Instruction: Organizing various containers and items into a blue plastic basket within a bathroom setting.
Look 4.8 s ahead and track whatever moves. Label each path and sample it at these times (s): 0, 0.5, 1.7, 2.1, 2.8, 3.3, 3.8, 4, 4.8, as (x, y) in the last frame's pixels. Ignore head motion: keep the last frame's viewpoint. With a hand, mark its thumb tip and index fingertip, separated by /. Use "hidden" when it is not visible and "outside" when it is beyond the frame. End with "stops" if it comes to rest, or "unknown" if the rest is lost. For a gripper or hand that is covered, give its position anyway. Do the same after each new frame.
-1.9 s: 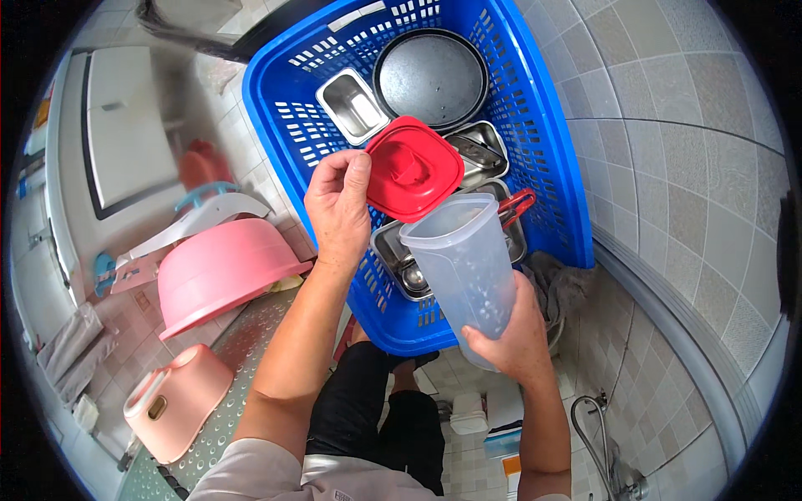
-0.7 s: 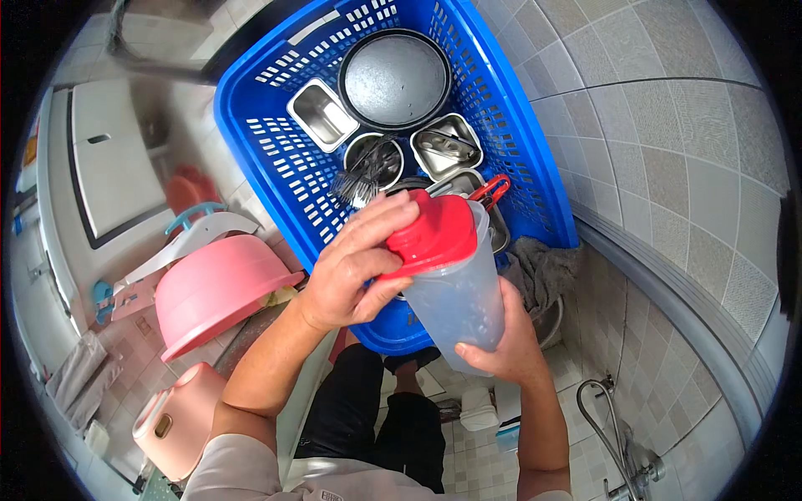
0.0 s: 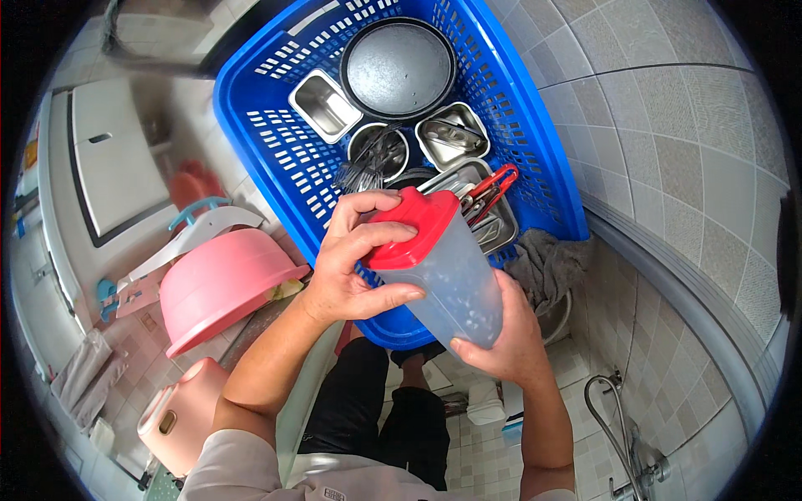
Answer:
translucent plastic pitcher: (451, 282) (446, 288) (422, 68) (447, 68) (438, 90) (325, 112) (331, 121) (322, 118) (329, 107)
red pitcher lid: (411, 228) (408, 222) (388, 21) (424, 11) (396, 20) (282, 53) (292, 62) (288, 60) (307, 93)
left hand: (416, 290)/(409, 232) (420, 281)/(410, 225) (397, 44)/(372, 13) (442, 24)/outside (420, 22)/(391, 6) (291, 61)/(269, 49) (302, 68)/(270, 64) (302, 78)/(268, 67) (464, 205)/(451, 176)
right hand: (463, 341)/(498, 269) (457, 335)/(489, 270) (428, 124)/(475, 70) (449, 126)/(494, 87) (454, 241)/(478, 212) (482, 252)/(500, 227) (478, 275)/(495, 252) (481, 298)/(499, 275) (469, 399)/(480, 391)

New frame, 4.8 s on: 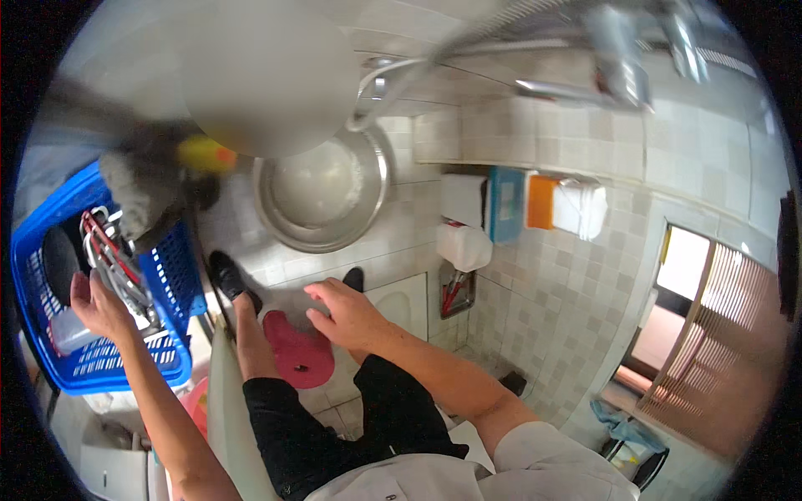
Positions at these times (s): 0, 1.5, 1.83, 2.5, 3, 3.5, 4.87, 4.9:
white square bucket with black print: (579, 207) (573, 203) (580, 214) (565, 237) (465, 272) (453, 291) (471, 388) (470, 388)
white square bucket lid: (588, 208) (591, 210) (597, 222) (588, 245) (557, 267) (527, 284) (424, 309) (424, 309)
left hand: (92, 272)/(81, 275) (327, 345)/(323, 342) (327, 344)/(324, 341) (316, 345)/(313, 341) (396, 312)/(396, 283) (396, 316)/(405, 302) (344, 326)/(340, 322) (344, 325)/(340, 320)
right hand: (314, 312)/(313, 290) (575, 226)/(570, 225) (580, 242)/(575, 240) (555, 275)/(550, 270) (448, 304)/(451, 287) (443, 316)/(452, 298) (470, 380)/(469, 379) (470, 380)/(470, 380)

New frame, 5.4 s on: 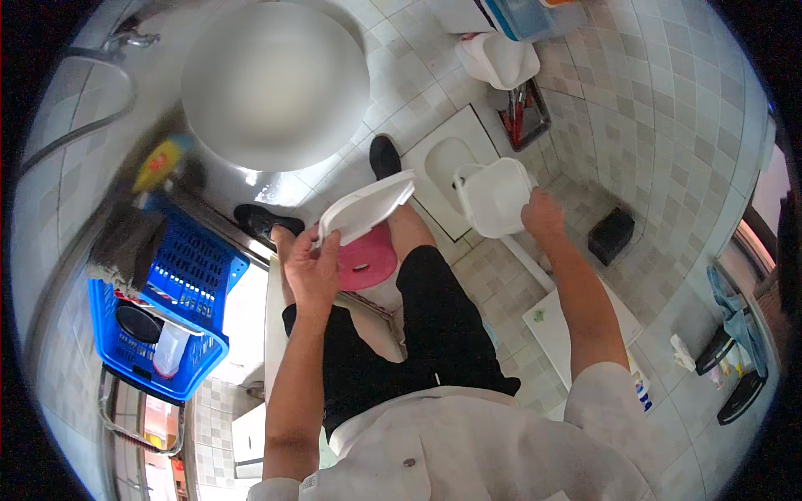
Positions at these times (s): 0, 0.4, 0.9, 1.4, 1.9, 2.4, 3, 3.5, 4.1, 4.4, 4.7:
white square bucket with black print: (496, 197) (414, 177) (374, 197) (375, 193) (365, 188) (351, 191) (357, 187) (369, 182) (362, 195) stops
white square bucket lid: (366, 208) (389, 197) (350, 193) (356, 187) (338, 189) (328, 195) (339, 192) (354, 187) (347, 201) stops
left hand: (335, 236)/(331, 232) (360, 227)/(356, 222) (359, 223)/(339, 217) (344, 227)/(341, 219) (335, 222)/(329, 215) (323, 225)/(315, 215) (331, 221)/(325, 210) (351, 211)/(339, 201) (345, 223)/(338, 219) stops
right hand: (532, 205)/(537, 197) (463, 190)/(469, 170) (424, 205)/(424, 179) (425, 201)/(425, 176) (424, 183)/(422, 163) (527, 67)/(519, 70) (516, 105)/(511, 109) (498, 105)/(494, 110) (507, 83)/(514, 91) (506, 80)/(516, 81) (503, 80)/(507, 85)

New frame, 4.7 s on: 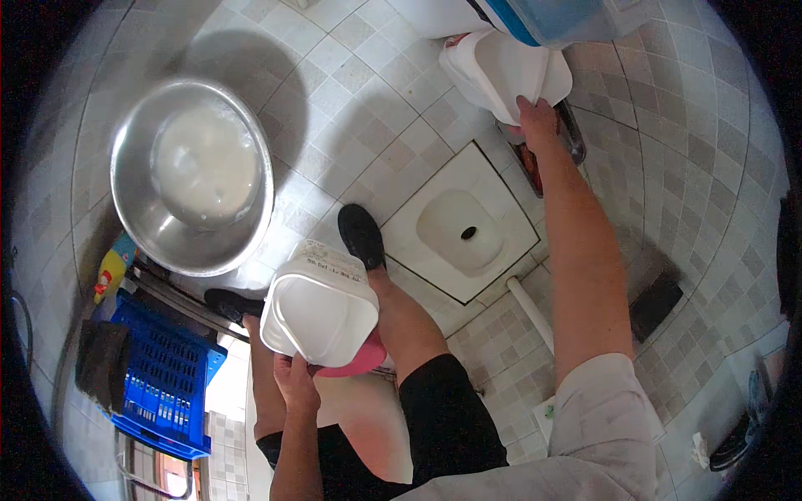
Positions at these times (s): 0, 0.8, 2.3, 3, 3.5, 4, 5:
white square bucket with black print: (322, 307) (299, 327) (289, 340) (307, 315) (308, 314) (231, 335) (211, 413)
white square bucket lid: (306, 317) (284, 331) (270, 345) (290, 310) (293, 314) (224, 339) (208, 415)
white square bucket with red label: (509, 75) (498, 275) (539, 372) (530, 357) (528, 342) (436, 357) (174, 414)
white square bucket lid: (520, 75) (503, 263) (540, 351) (551, 356) (541, 339) (452, 385) (162, 432)
left hand: (302, 347)/(299, 338) (282, 374)/(275, 357) (262, 380)/(259, 362) (262, 356)/(257, 334) (263, 356)/(259, 337) (221, 380)/(223, 368) (214, 438)/(210, 428)
right hand: (517, 98)/(523, 103) (531, 247)/(536, 247) (557, 331)/(560, 320) (502, 339)/(503, 331) (519, 328)/(522, 324) (493, 325)/(509, 312) (287, 377)/(294, 356)

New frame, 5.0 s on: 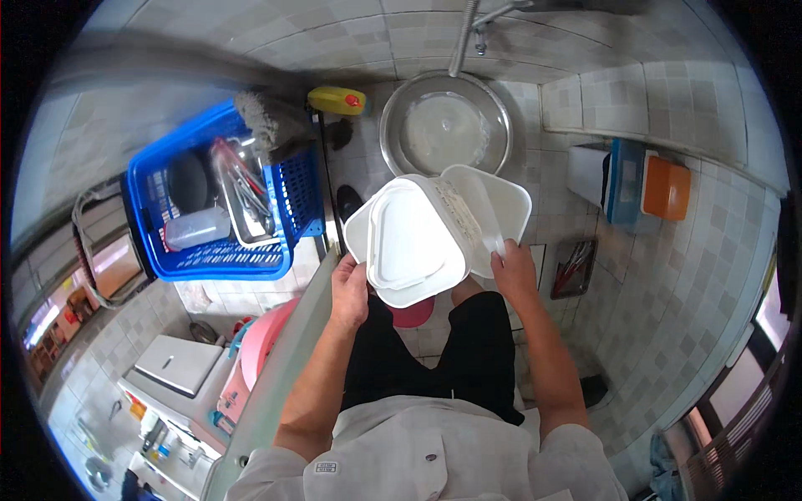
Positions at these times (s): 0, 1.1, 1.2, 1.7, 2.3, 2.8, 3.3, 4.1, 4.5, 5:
white square bucket with black print: (416, 240) (407, 250) (411, 257) (418, 281) (431, 286) (424, 285) (417, 265) (459, 281) (463, 279) (470, 274)
white square bucket lid: (405, 240) (397, 251) (401, 255) (404, 281) (416, 285) (405, 289) (405, 267) (444, 281) (453, 282) (460, 281)
white square bucket with red label: (486, 215) (457, 205) (458, 203) (456, 202) (431, 205) (464, 209) (495, 212) (550, 305) (560, 274) (562, 244)
white square bucket lid: (481, 213) (469, 206) (471, 207) (473, 205) (441, 209) (471, 212) (499, 223) (538, 323) (541, 287) (542, 250)
left hand: (367, 259)/(372, 251) (363, 271)/(368, 256) (368, 273)/(373, 260) (372, 284)/(376, 265) (383, 278)/(389, 261) (375, 287)/(381, 263) (376, 266)/(384, 247) (425, 268)/(433, 253) (435, 266)/(441, 254) (449, 266)/(451, 254)
right hand: (496, 255)/(505, 250) (482, 253)/(491, 246) (484, 253)/(492, 246) (488, 260)/(494, 251) (473, 267)/(486, 244) (491, 266)/(498, 257) (496, 258)/(501, 255) (519, 338)/(522, 336) (522, 302)/(524, 301) (530, 268)/(530, 269)

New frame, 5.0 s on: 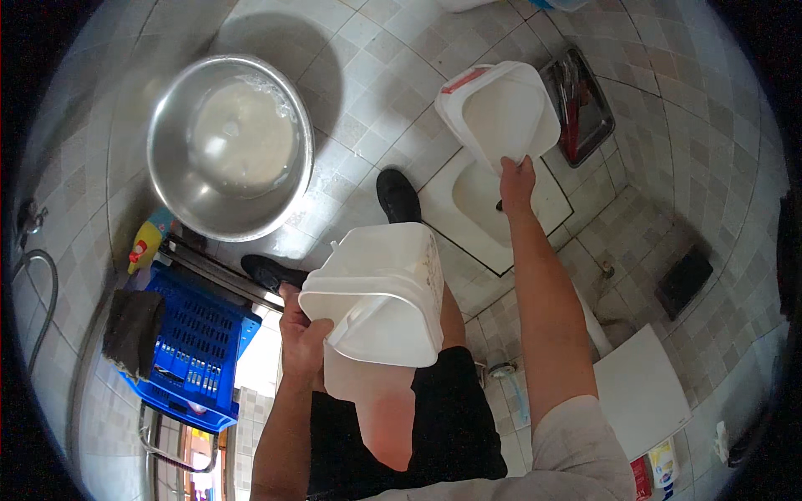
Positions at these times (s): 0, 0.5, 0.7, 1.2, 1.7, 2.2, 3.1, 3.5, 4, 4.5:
white square bucket with black print: (377, 296) (382, 295) (381, 290) (500, 187) (521, 136) (510, 135) (507, 136) (493, 138) (479, 136) (484, 142)
white square bucket lid: (365, 322) (370, 320) (368, 314) (486, 189) (515, 137) (507, 130) (509, 132) (492, 135) (487, 137) (481, 140)
white square bucket with red label: (499, 114) (506, 104) (506, 104) (506, 104) (506, 104) (506, 104) (506, 104) (488, 108) (483, 108) (478, 110)
white square bucket lid: (505, 119) (510, 118) (519, 122) (613, 214) (607, 211) (601, 203) (597, 202) (592, 184) (555, 167) (585, 171)
left hand: (329, 322)/(324, 300) (332, 322)/(331, 299) (333, 316)/(331, 294) (450, 201)/(445, 180) (485, 156)/(480, 153) (480, 167)/(466, 160) (488, 169)/(471, 165) (469, 159)/(452, 158) (464, 156)/(446, 163) (456, 163)/(440, 170)
right hand: (505, 160)/(511, 156) (504, 154)/(517, 159) (513, 163)/(522, 161) (597, 260)/(594, 254) (598, 264)/(597, 258) (596, 255)/(595, 248) (598, 252)/(598, 245) (594, 242)/(593, 235) (557, 224)/(554, 226) (576, 236)/(578, 231)

